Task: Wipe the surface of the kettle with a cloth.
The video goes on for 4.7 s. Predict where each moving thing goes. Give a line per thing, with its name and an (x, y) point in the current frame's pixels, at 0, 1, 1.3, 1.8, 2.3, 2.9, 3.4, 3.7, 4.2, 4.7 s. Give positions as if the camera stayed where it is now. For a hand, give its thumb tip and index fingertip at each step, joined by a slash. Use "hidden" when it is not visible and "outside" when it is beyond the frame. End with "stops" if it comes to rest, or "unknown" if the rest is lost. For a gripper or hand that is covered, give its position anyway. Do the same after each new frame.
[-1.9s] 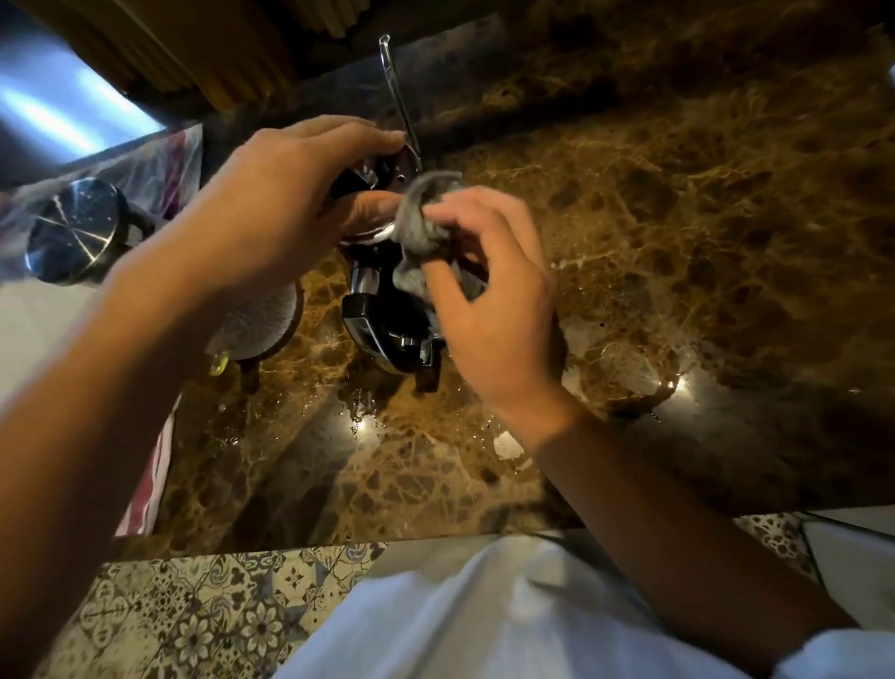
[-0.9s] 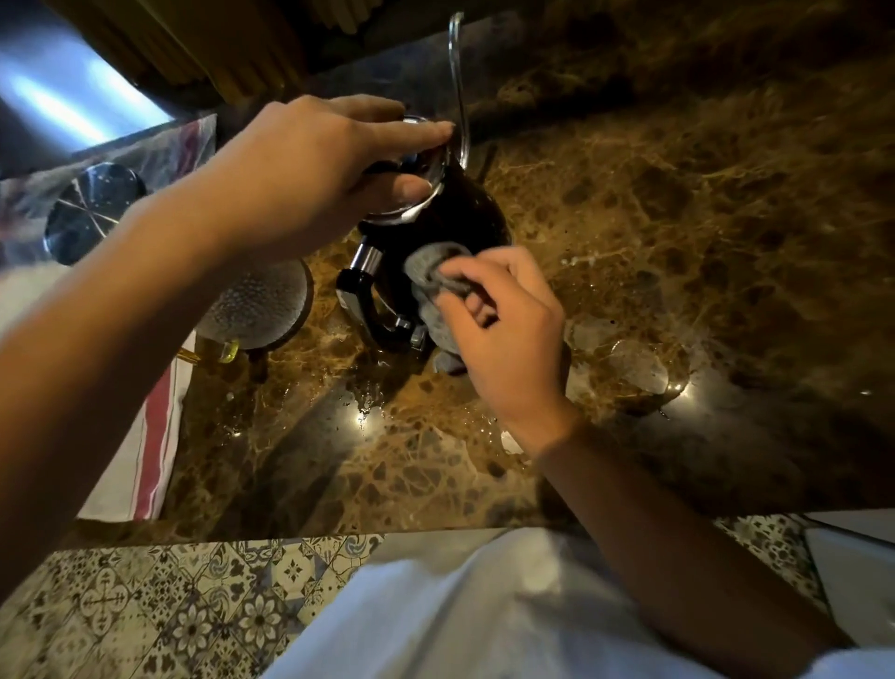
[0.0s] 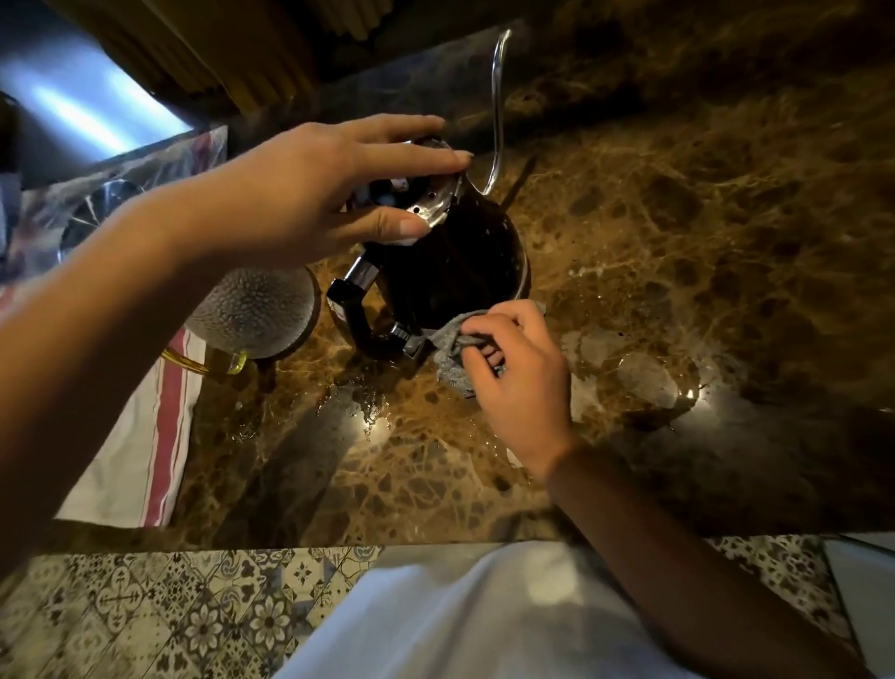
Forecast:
black gooseneck kettle: (441, 252) (457, 259) (440, 268) (436, 254) (460, 242) (462, 249) stops
small gray cloth: (452, 350) (499, 324) (472, 251) (475, 252) (474, 325) (537, 254) (491, 320) (471, 330) (487, 338) (521, 253)
left hand: (419, 226)/(469, 152) (428, 262)/(474, 192) (432, 253)/(472, 174) (463, 221)/(464, 128) (467, 187)/(444, 109) (462, 198)/(445, 115) (460, 193)/(436, 116) stops
right hand: (471, 341)/(467, 326) (524, 295)/(526, 289) (494, 254)/(502, 223) (495, 240)/(497, 215) (480, 327)/(471, 321) (543, 228)/(532, 212) (502, 298)/(508, 290) (479, 327)/(474, 316) (492, 335)/(501, 327) (514, 270)/(525, 251)

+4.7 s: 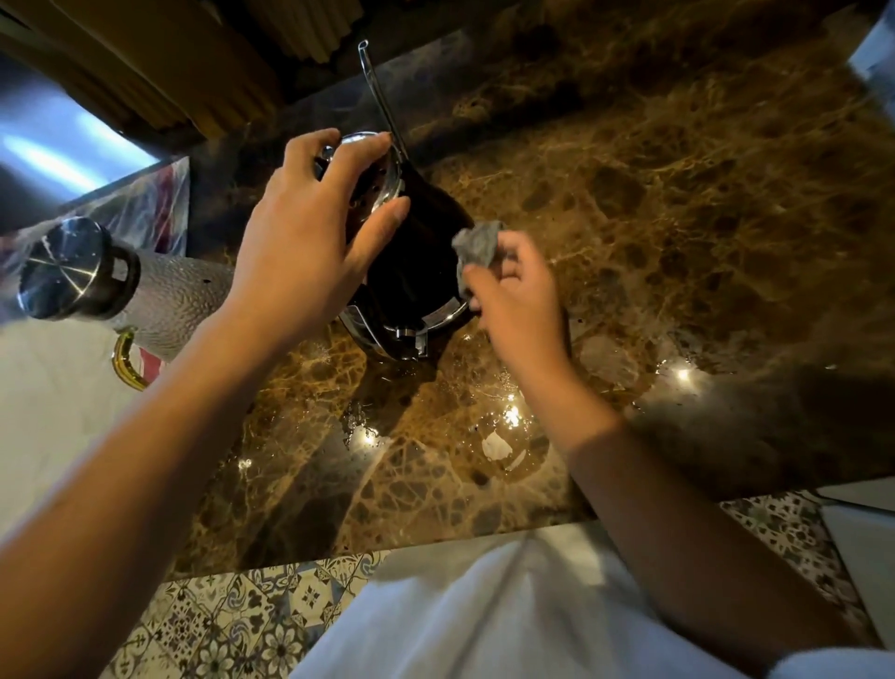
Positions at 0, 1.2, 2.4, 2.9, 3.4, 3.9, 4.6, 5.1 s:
black gooseneck kettle: (410, 256) (419, 264) (399, 272) (403, 267) (399, 266) (397, 267) (402, 262) (403, 257)
small gray cloth: (474, 252) (505, 279) (431, 238) (463, 238) (486, 304) (441, 220) (487, 314) (408, 325)
left hand: (399, 200)/(374, 133) (393, 258)/(398, 180) (384, 253)/(388, 149) (375, 247)/(391, 150) (376, 245)/(389, 148) (376, 243)/(390, 150) (381, 240)/(393, 150) (368, 213)/(391, 150)
right hand: (470, 269)/(478, 250) (509, 274)/(503, 260) (442, 249)/(448, 220) (469, 247)/(474, 228) (483, 285)/(495, 292) (443, 228)/(442, 204) (489, 262)/(489, 266) (405, 326)/(400, 315)

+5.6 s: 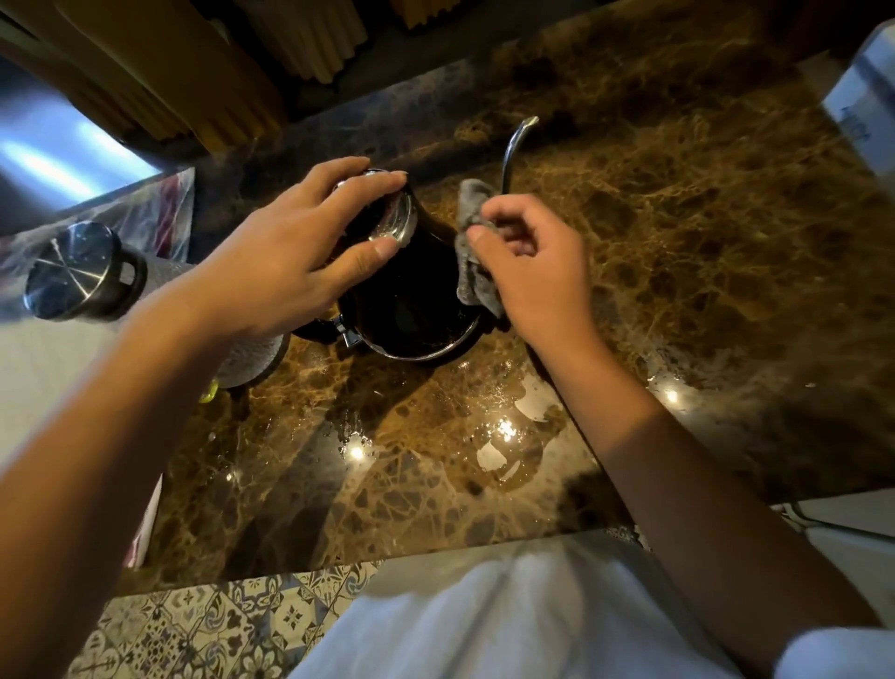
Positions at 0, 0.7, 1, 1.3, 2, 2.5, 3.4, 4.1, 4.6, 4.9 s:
small gray cloth: (473, 252) (464, 315) (504, 322) (526, 296) (492, 319) (494, 340) (478, 356) (473, 362) (475, 355) (491, 363)
left hand: (387, 244)/(401, 169) (403, 247)/(399, 168) (400, 248)/(397, 171) (401, 247)/(397, 169) (395, 256)/(401, 181) stops
right hand: (474, 234)/(475, 221) (450, 338)/(451, 334) (455, 360)/(452, 356) (529, 276)/(538, 270) (485, 306)/(492, 297) (487, 314)/(497, 314) (480, 361)/(497, 360) (479, 335)/(483, 341) (410, 365)/(409, 364) (514, 321)/(523, 323)

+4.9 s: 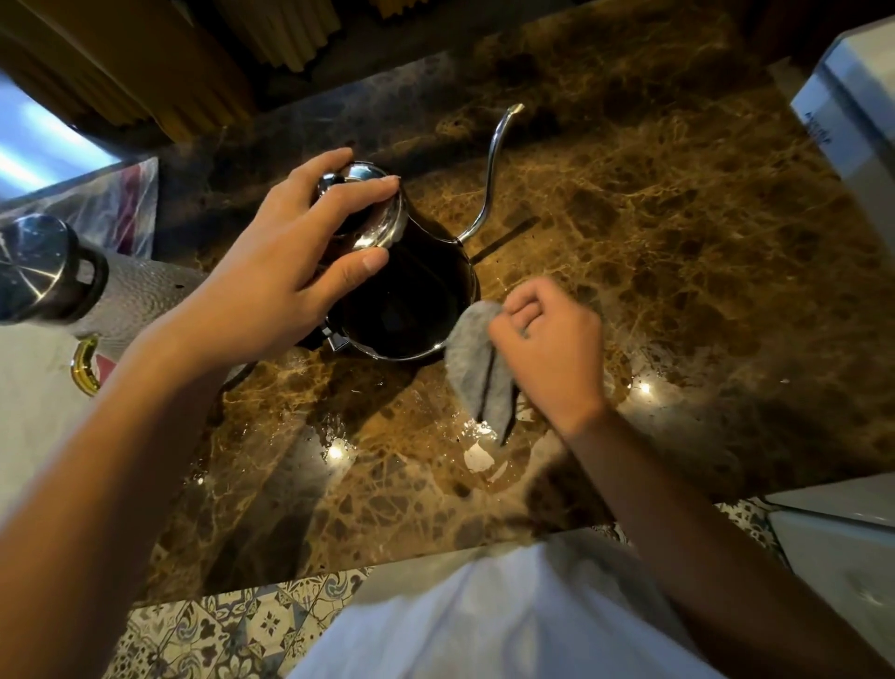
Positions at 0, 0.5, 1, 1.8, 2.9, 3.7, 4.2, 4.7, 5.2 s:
black gooseneck kettle: (399, 274) (396, 280) (399, 274) (387, 270) (369, 276) (386, 275) (393, 263) (402, 254) (400, 255)
small gray cloth: (478, 364) (495, 314) (479, 361) (500, 315) (417, 227) (443, 259) (422, 271) (441, 304) (457, 329)
left hand: (376, 257)/(389, 183) (386, 245)/(354, 156) (401, 234)/(345, 161) (407, 239)/(389, 145) (368, 208)/(390, 173) (395, 252)/(395, 165) (381, 255)/(400, 177) stops
right hand: (501, 321)/(510, 323) (495, 275)/(486, 266) (462, 350)/(462, 345) (508, 280)/(482, 274) (422, 230)/(419, 190) (453, 256)/(452, 220) (430, 268)/(433, 243) (444, 295)/(455, 285) (456, 323)/(471, 315)

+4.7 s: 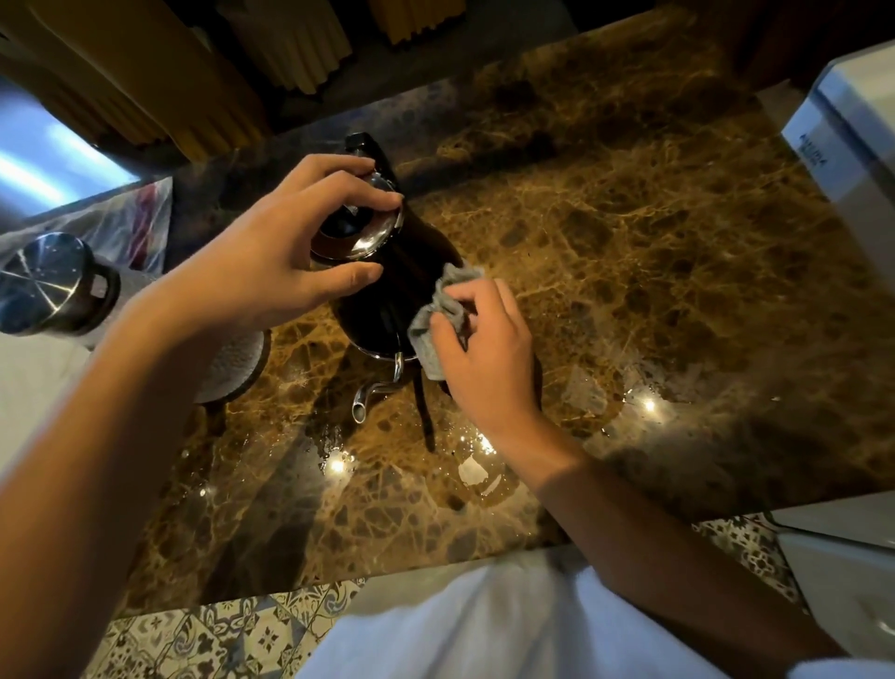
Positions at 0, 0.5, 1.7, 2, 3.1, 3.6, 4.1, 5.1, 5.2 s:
small gray cloth: (436, 319) (452, 343) (419, 265) (445, 332) (456, 255) (450, 287) (474, 250) (422, 316) (420, 312)
left hand: (374, 269)/(397, 197) (374, 268)/(395, 196) (373, 270)/(394, 198) (373, 268)/(394, 196) (448, 274)/(432, 205) (431, 223)/(425, 227) (371, 222)/(367, 166) (381, 236)/(364, 163) (392, 245)/(367, 161)
right hand: (440, 311)/(450, 301) (450, 338)/(465, 330) (412, 269)/(424, 233) (444, 338)/(442, 325) (479, 216)/(497, 222) (449, 302)/(457, 239) (474, 222)/(468, 196) (446, 292)/(445, 275) (450, 291)/(443, 276)

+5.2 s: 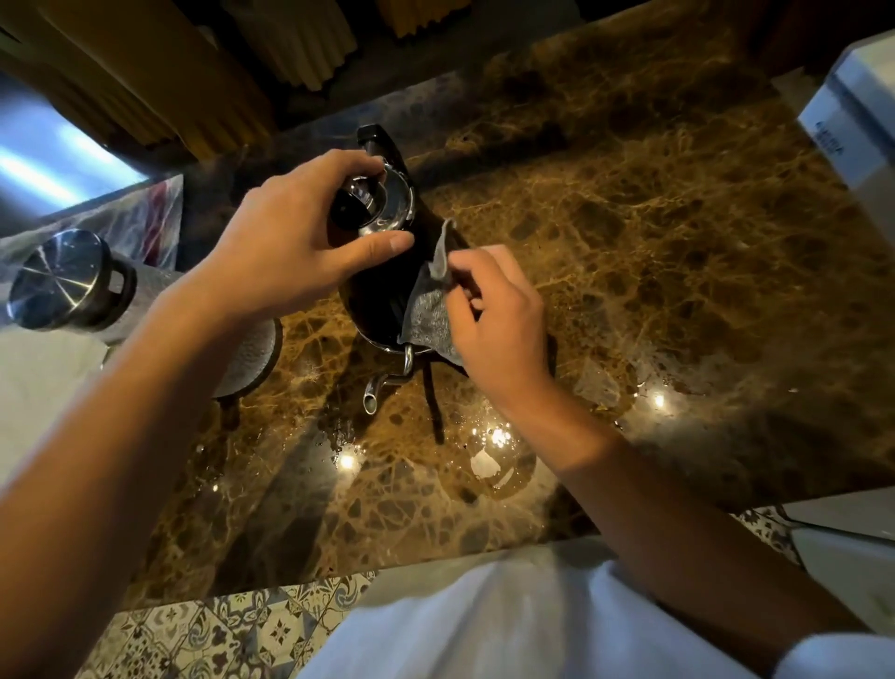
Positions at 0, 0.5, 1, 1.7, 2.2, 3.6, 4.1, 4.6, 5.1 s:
black gooseneck kettle: (393, 266) (412, 267) (418, 275) (423, 282) (425, 279) (412, 281) (407, 285) (413, 281) (406, 283)
small gray cloth: (432, 305) (431, 362) (489, 330) (489, 319) (486, 324) (491, 316) (461, 291) (503, 277) (454, 268)
left hand: (405, 237)/(379, 154) (408, 238)/(379, 157) (391, 262)/(409, 191) (386, 273)/(404, 215) (417, 258)/(415, 176) (412, 262)/(411, 175) (413, 261)/(409, 174) (409, 262)/(409, 174) (409, 264)/(411, 182)
right hand: (462, 284)/(454, 269) (438, 350)/(426, 344) (496, 296)/(493, 289) (497, 315)/(492, 301) (497, 313)/(496, 303) (444, 362)/(444, 357) (459, 266)/(457, 258) (501, 308)/(500, 245) (448, 270)/(459, 241)

